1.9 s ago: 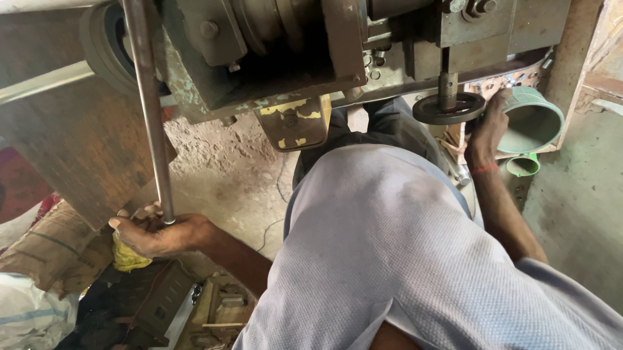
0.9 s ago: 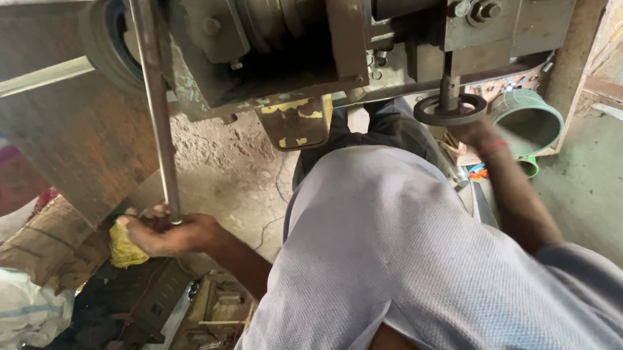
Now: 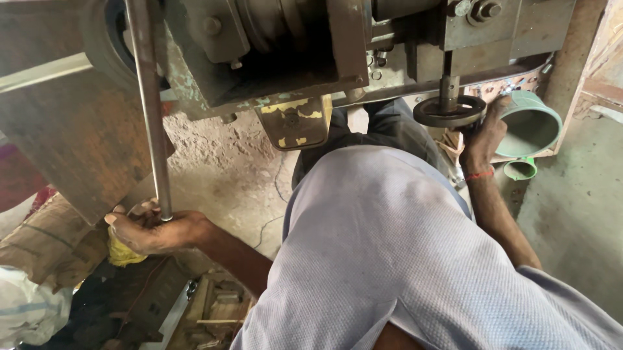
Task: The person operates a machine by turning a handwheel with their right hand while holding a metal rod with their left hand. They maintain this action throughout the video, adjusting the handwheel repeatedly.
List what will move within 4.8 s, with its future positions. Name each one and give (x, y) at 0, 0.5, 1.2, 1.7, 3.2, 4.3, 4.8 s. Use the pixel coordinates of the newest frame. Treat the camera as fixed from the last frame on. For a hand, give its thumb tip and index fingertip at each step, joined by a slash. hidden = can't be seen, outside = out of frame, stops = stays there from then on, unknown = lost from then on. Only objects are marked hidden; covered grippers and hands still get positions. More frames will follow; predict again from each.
left hand: (116, 225)/(121, 203) (116, 226)/(126, 202) (112, 226)/(122, 204) (135, 218)/(135, 205) (113, 227)/(127, 206) (155, 213)/(129, 224) (108, 223)/(126, 207)
right hand: (508, 101)/(472, 112) (513, 95)/(486, 119) (471, 127)/(464, 130) (439, 122)/(440, 109) (511, 93)/(485, 119) (434, 124)/(434, 118) (416, 132)/(420, 129)

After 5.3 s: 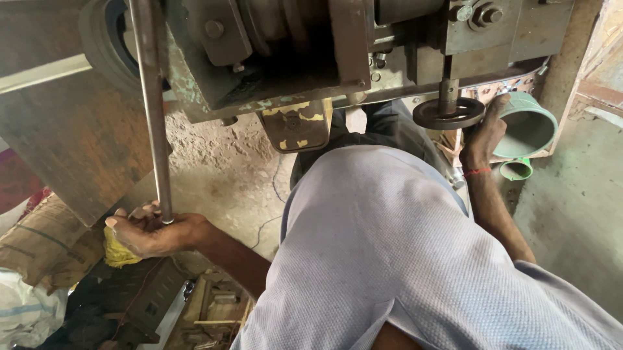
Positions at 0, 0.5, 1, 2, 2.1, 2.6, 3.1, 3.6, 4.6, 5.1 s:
left hand: (108, 227)/(127, 208) (110, 228)/(131, 209) (114, 232)/(126, 211) (97, 232)/(110, 207) (91, 229)/(114, 210) (104, 229)/(120, 207) (108, 224)/(128, 208) (110, 229)/(129, 208) (103, 231)/(124, 215) (104, 230)/(126, 211)
right hand: (509, 96)/(465, 107) (488, 109)/(468, 123) (452, 139)/(444, 141) (422, 134)/(419, 135) (457, 118)/(437, 120) (505, 101)/(466, 114) (485, 106)/(457, 118) (454, 138)/(444, 139) (440, 124)/(435, 136) (508, 95)/(469, 108)

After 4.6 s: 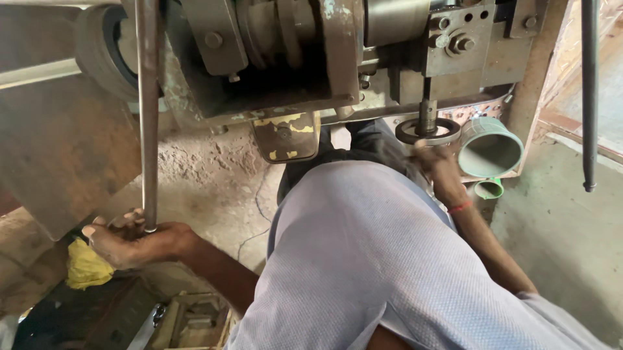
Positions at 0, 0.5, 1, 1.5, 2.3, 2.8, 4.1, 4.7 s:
right hand: (421, 142)/(417, 153) (481, 119)/(446, 129) (476, 121)/(447, 132) (442, 150)/(437, 150) (441, 136)/(438, 131) (480, 124)/(451, 131) (441, 143)/(435, 141) (395, 145)/(396, 150)

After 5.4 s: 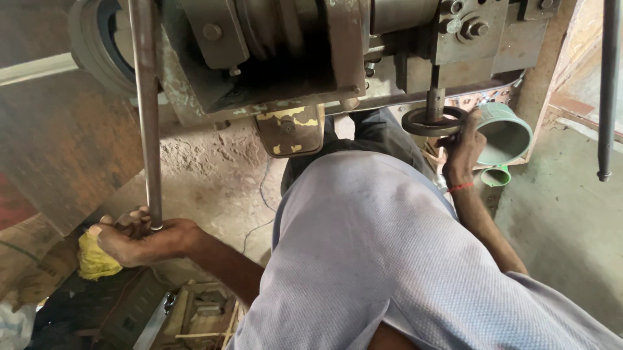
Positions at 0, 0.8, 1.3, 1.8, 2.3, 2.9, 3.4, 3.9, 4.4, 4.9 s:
long steel lever rod: (149, 117) (148, 116) (148, 114) (162, 114) (152, 112) (153, 111) (153, 112) (155, 112) (164, 115) (151, 111)
left hand: (91, 234)/(117, 216) (94, 235)/(117, 213) (99, 235)/(114, 213) (141, 215)/(119, 225) (96, 235)/(121, 214) (100, 238)/(120, 212) (101, 239)/(122, 215) (98, 232)/(119, 213) (119, 241)/(133, 218) (97, 234)/(118, 213)
right hand: (477, 114)/(446, 116) (492, 105)/(456, 123) (406, 134)/(407, 129) (432, 132)/(426, 126) (450, 129)/(443, 119) (495, 107)/(453, 113) (493, 106)/(461, 121) (428, 125)/(432, 118) (442, 130)/(442, 124) (440, 119)/(437, 114)

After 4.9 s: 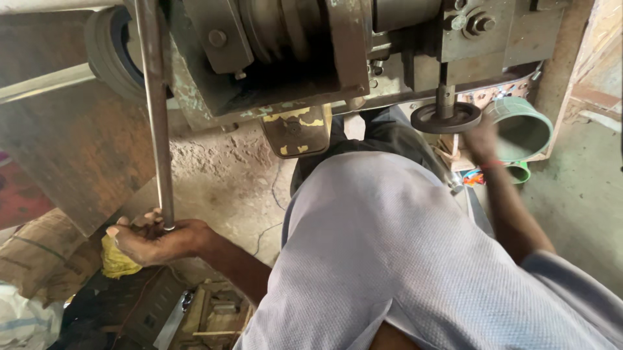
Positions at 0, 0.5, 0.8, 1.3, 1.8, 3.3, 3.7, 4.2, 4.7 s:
left hand: (111, 236)/(131, 215) (112, 233)/(133, 213) (113, 235)/(133, 213) (115, 235)/(137, 215) (112, 232)/(135, 214) (114, 233)/(133, 213) (110, 235)/(127, 213) (142, 222)/(116, 221) (154, 229)/(131, 233)
right hand: (450, 115)/(447, 110) (506, 102)/(463, 110) (508, 100)/(466, 113) (478, 119)/(457, 130) (450, 148)/(437, 150) (505, 102)/(464, 111) (508, 97)/(470, 116) (469, 129)/(463, 130) (438, 126)/(439, 117)

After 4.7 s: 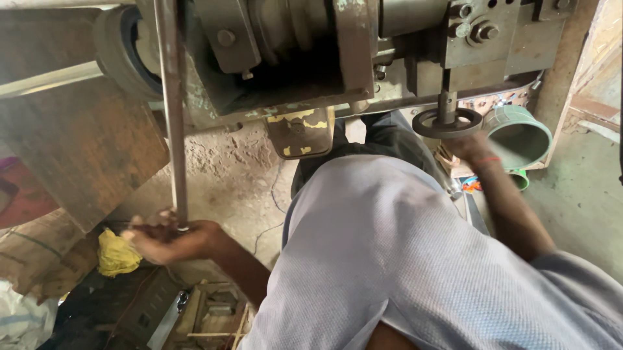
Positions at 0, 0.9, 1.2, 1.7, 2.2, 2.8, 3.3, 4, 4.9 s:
long steel lever rod: (174, 119) (164, 117) (160, 115) (161, 112) (156, 107) (176, 110) (180, 110) (162, 103) (163, 107)
left hand: (156, 227)/(133, 231) (120, 230)/(136, 211) (110, 234)/(129, 213) (111, 234)/(133, 213) (112, 234)/(123, 211) (180, 214)/(152, 229) (183, 215)/(147, 230) (141, 221)/(120, 221) (113, 231)/(135, 210)
right hand: (437, 132)/(438, 123) (503, 110)/(466, 120) (502, 107)/(463, 116) (490, 115)/(458, 118) (448, 145)/(438, 143) (407, 133)/(410, 134) (408, 129)/(414, 130) (415, 136)/(415, 137) (507, 111)/(477, 134)

